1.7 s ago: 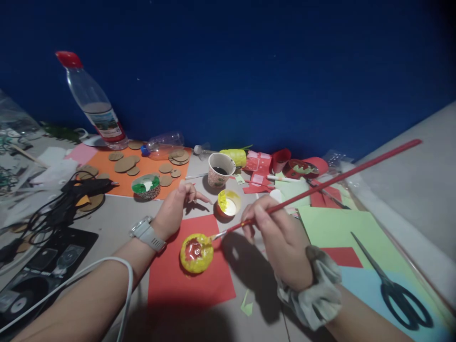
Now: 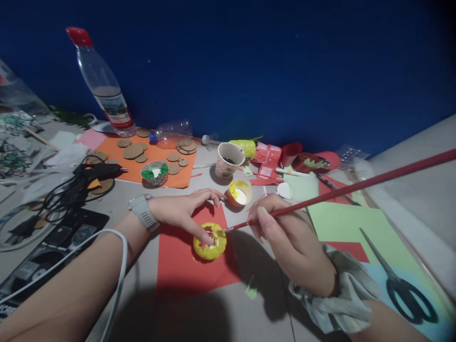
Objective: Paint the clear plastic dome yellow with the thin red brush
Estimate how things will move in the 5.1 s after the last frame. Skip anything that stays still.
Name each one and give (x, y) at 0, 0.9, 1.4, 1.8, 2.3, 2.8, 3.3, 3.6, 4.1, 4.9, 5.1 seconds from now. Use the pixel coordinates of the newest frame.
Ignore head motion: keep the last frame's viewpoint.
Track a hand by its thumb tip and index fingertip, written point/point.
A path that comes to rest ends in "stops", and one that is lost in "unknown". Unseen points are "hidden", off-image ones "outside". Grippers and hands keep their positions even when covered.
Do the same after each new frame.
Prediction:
thin red paintbrush: (324, 198) (326, 197) (350, 186) (337, 169) (333, 182) (326, 185) (329, 193) (343, 196) (329, 195) (326, 188) (300, 194)
small red cup of yellow and white paint: (239, 195) (239, 195) (239, 195) (239, 195) (239, 195) (241, 190) (238, 183) stops
right hand: (260, 210)/(258, 229) (262, 212)/(260, 232) (301, 182)/(292, 199) (271, 177)/(270, 188) (274, 183)/(268, 191) (256, 185)/(253, 190) (256, 185)/(251, 190) (264, 183)/(260, 188) (259, 185)/(254, 191) (282, 178)/(279, 191) (276, 187)/(276, 202)

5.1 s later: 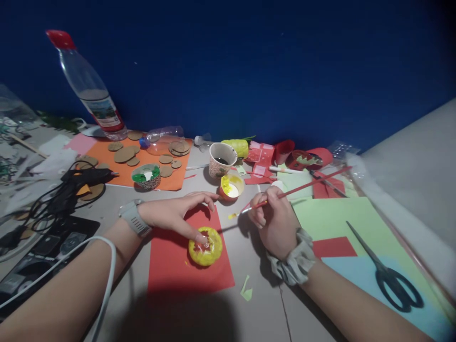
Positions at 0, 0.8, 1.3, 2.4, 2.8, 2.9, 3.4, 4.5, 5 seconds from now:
thin red paintbrush: (291, 192) (272, 197) (274, 197) (277, 194) (278, 196) (279, 193) (297, 194) (289, 250) (291, 229)
right hand: (267, 186)/(268, 202) (248, 201)/(249, 215) (247, 201)/(248, 216) (247, 203)/(248, 217) (248, 204)/(250, 219) (249, 204)/(250, 220) (248, 211)/(248, 226) (237, 250)/(236, 260) (243, 235)/(246, 252)

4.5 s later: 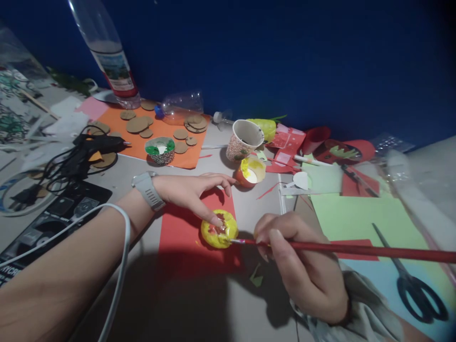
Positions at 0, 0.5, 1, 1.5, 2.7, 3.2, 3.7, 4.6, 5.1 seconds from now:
thin red paintbrush: (335, 248) (341, 224) (340, 246) (332, 269) (339, 260) (346, 218) (349, 222) (343, 242) (340, 238)
right hand: (262, 238)/(260, 249) (271, 223)/(272, 242) (261, 240)/(268, 257) (258, 239)/(264, 260) (256, 242)/(263, 263) (277, 214)/(278, 235) (276, 217)/(279, 235) (272, 227)/(272, 239) (273, 223)/(273, 238)

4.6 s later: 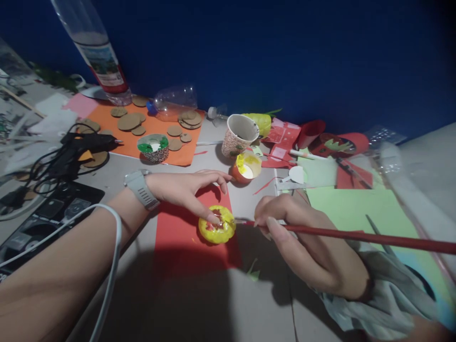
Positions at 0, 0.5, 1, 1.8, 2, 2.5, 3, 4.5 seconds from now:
thin red paintbrush: (338, 234) (335, 229) (336, 231) (335, 218) (340, 203) (335, 247) (333, 258) (329, 250)
left hand: (216, 225)/(223, 199) (217, 226)/(223, 199) (218, 225)/(223, 198) (216, 226)/(223, 199) (218, 220)/(224, 196) (215, 209)/(222, 193) (214, 223)/(223, 199) (216, 222)/(221, 199)
right hand: (268, 221)/(268, 234) (269, 218)/(269, 232) (266, 220)/(266, 233) (267, 206)/(259, 219) (290, 192)/(279, 205) (261, 228)/(259, 235) (262, 232)/(260, 244) (266, 233)/(264, 250)

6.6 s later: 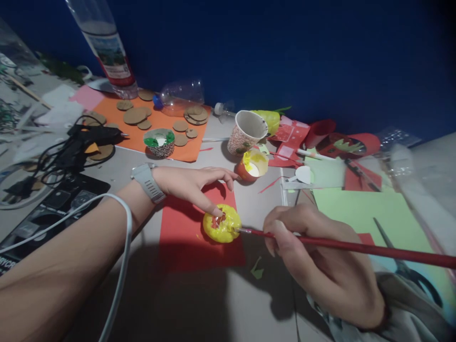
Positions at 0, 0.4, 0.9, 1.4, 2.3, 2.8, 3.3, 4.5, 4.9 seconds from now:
thin red paintbrush: (341, 245) (332, 252) (329, 265) (331, 255) (333, 274) (335, 294) (341, 264) (344, 249) (422, 206)
right hand: (268, 229)/(276, 250) (266, 231)/(268, 249) (261, 238)/(264, 256) (259, 236)/(260, 250) (261, 242)/(260, 262) (266, 248)/(259, 263) (274, 241)/(271, 256) (283, 231)/(283, 242) (312, 197)/(315, 214)

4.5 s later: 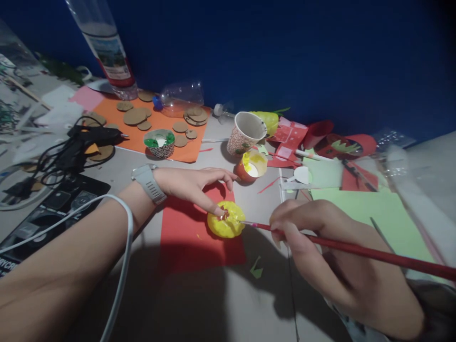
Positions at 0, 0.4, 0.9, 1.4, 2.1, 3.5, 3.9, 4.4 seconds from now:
thin red paintbrush: (342, 247) (416, 206) (422, 287) (393, 326) (436, 276) (451, 202) (395, 178) (418, 111)
right hand: (282, 230)/(283, 241) (311, 197)/(313, 213) (294, 240)/(295, 261) (303, 266)/(292, 278) (289, 228)/(291, 245) (300, 197)/(300, 218) (282, 190)/(279, 210) (276, 174)/(282, 195)

